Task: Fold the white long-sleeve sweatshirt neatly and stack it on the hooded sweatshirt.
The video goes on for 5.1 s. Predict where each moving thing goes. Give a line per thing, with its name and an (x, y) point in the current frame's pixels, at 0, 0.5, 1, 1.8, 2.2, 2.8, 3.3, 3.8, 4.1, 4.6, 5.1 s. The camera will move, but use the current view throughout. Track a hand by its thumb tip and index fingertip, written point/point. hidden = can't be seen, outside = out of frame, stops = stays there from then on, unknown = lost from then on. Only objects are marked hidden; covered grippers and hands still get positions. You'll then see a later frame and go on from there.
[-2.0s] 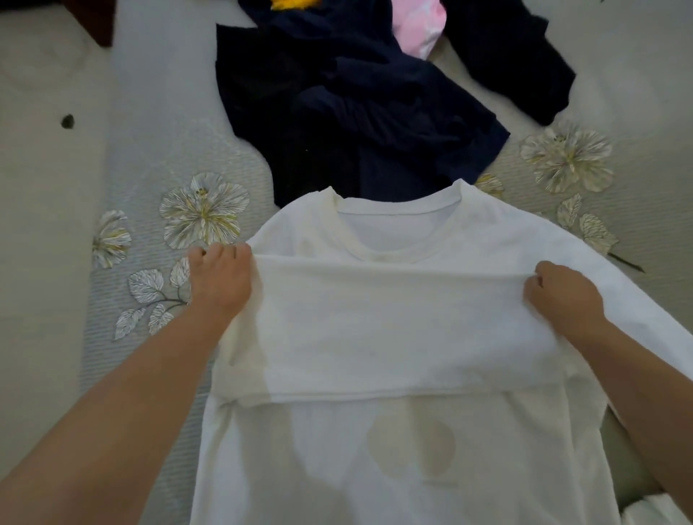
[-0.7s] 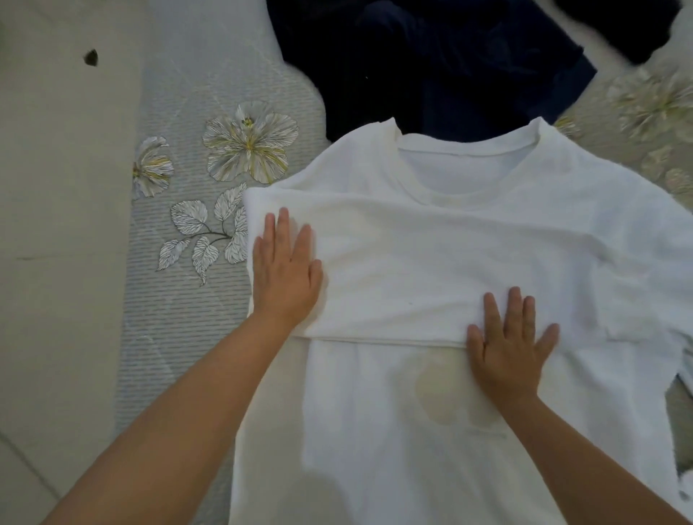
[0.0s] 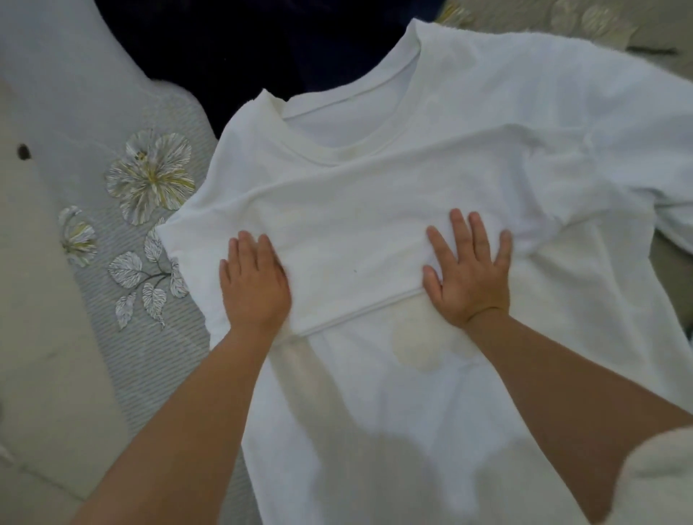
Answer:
white long-sleeve sweatshirt: (406, 292) (442, 311) (463, 297) (387, 334) (395, 305) (423, 297) (473, 276) (516, 246) (534, 231) (490, 262) (435, 293)
left hand: (270, 263)/(254, 239) (528, 317)/(528, 274) (606, 323)/(574, 277) (192, 383)/(181, 352) (276, 333)/(255, 293) (253, 331)/(256, 288) (528, 157)/(519, 121) (604, 40)/(591, 61) (589, 15)/(588, 44) (467, 219)/(426, 200) (450, 243)/(397, 218)
right hand: (425, 266)/(430, 235) outside outside (248, 271)/(237, 252) (481, 285)/(481, 242) (580, 225)/(576, 201) (658, 215)/(637, 220) (652, 214)/(635, 218) (662, 213)/(639, 226) (557, 138)/(550, 111) (524, 168)/(531, 119)

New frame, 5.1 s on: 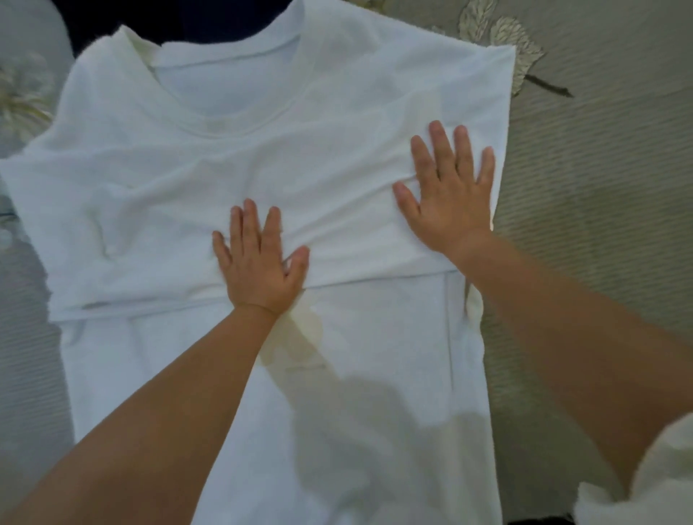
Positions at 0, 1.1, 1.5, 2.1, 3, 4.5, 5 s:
white long-sleeve sweatshirt: (281, 292) (276, 409) (269, 431) (245, 460) (230, 487) (251, 260) (245, 248)
left hand: (302, 246)/(270, 206) outside/(286, 510) outside/(289, 510) outside outside (248, 252)/(239, 218) (303, 301)/(283, 264)
right hand: (399, 184)/(418, 132) (410, 511)/(378, 505) outside/(384, 506) outside (471, 462)/(437, 388) (529, 197)/(521, 217) (478, 309)/(497, 331)

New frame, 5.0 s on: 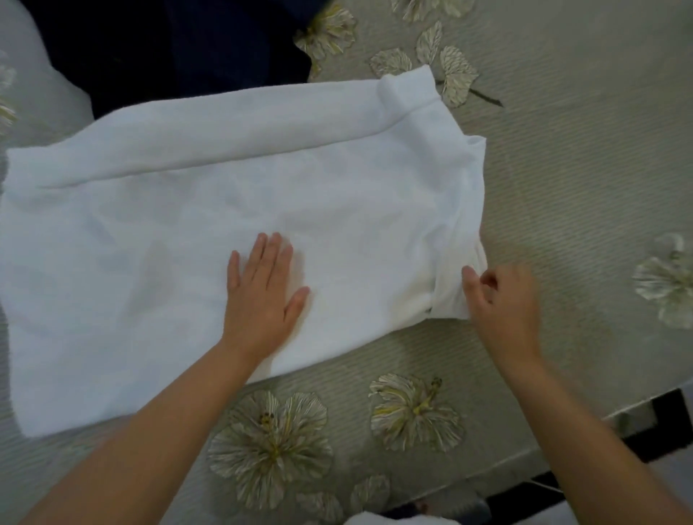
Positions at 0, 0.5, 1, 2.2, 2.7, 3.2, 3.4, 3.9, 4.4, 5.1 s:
white long-sleeve sweatshirt: (249, 233) (263, 235) (272, 240) (307, 244) (298, 238) (283, 240) (296, 240) (276, 267) (300, 389) (356, 362)
left hand: (310, 276)/(281, 251) (310, 354)/(313, 311) (328, 345)/(328, 291) (352, 358)/(330, 288) (327, 322)/(297, 275) (267, 339)/(239, 293) (163, 367)/(137, 331) (95, 389)/(86, 361) outside/(122, 494) (466, 276)/(512, 251)
right hand: (460, 268)/(475, 287) (472, 302)/(473, 304) (461, 305)/(474, 304) (531, 279)/(547, 288) (441, 277)/(444, 248) (402, 294)/(416, 258) (269, 393)/(245, 342) (261, 378)/(219, 340) outside/(299, 499) (485, 354)/(508, 356)

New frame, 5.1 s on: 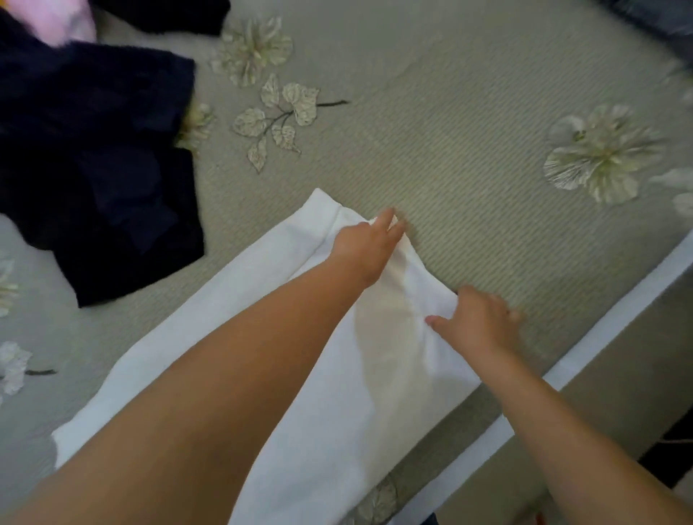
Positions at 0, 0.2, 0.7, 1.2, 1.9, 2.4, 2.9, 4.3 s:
white long-sleeve sweatshirt: (303, 368) (319, 368) outside outside outside outside hidden hidden
left hand: (370, 250)/(401, 210) (371, 250)/(392, 231) (219, 358)/(243, 342) outside/(58, 508) outside/(113, 498) outside unknown
right hand: (428, 312)/(457, 305) (439, 312)/(446, 321) (341, 452)/(339, 448) outside outside outside unknown

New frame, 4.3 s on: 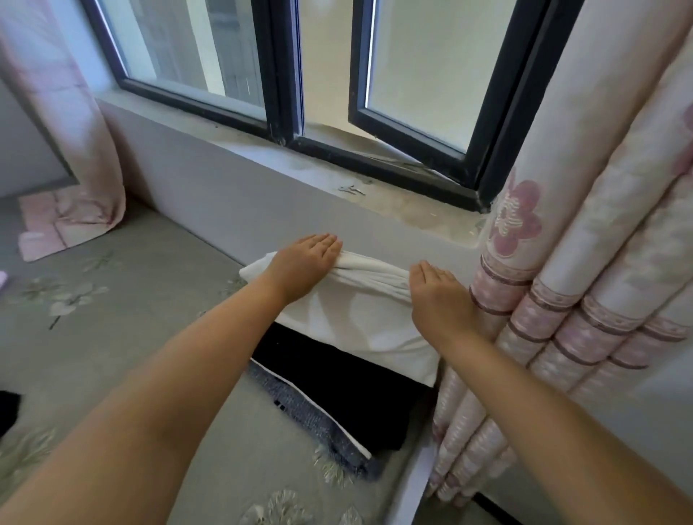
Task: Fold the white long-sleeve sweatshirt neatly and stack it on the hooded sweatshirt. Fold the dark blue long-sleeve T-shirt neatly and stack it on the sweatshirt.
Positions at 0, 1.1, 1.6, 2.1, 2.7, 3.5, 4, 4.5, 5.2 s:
white long-sleeve sweatshirt: (357, 314) (327, 329) (270, 372) stops
left hand: (320, 254)/(338, 228) (264, 394)/(268, 370) outside unknown
right hand: (431, 288)/(421, 256) (318, 400)/(318, 387) outside unknown

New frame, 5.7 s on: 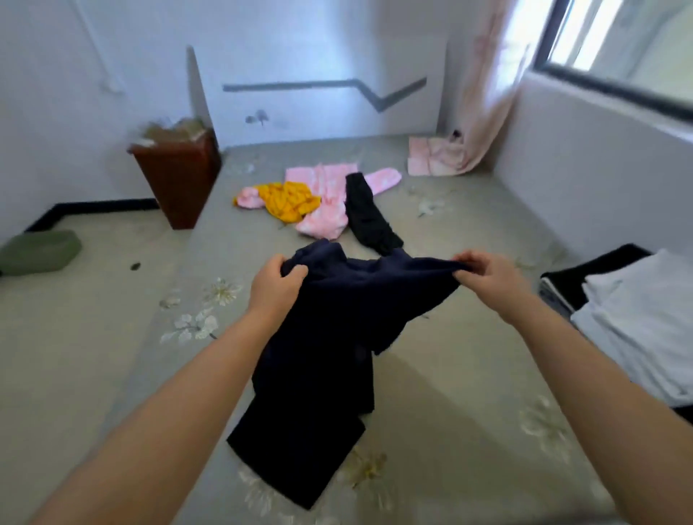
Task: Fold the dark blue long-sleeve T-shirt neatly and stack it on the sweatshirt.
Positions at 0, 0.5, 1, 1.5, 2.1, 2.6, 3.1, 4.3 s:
dark blue long-sleeve T-shirt: (341, 308) (405, 208) (475, 145) (388, 267) (281, 350) (301, 388) (368, 344) (627, 250)
black top: (298, 433) hidden hidden hidden hidden (285, 298) stops
left hand: (297, 268)/(296, 277) outside outside (126, 76)/(101, 26) outside/(0, 81) (220, 282)/(213, 282) (346, 195)/(335, 199) (545, 0)/(490, 22)
right hand: (459, 277)/(447, 267) outside outside outside (460, 110)/(499, 116) (381, 287)/(388, 283) (516, 226)/(531, 243) outside

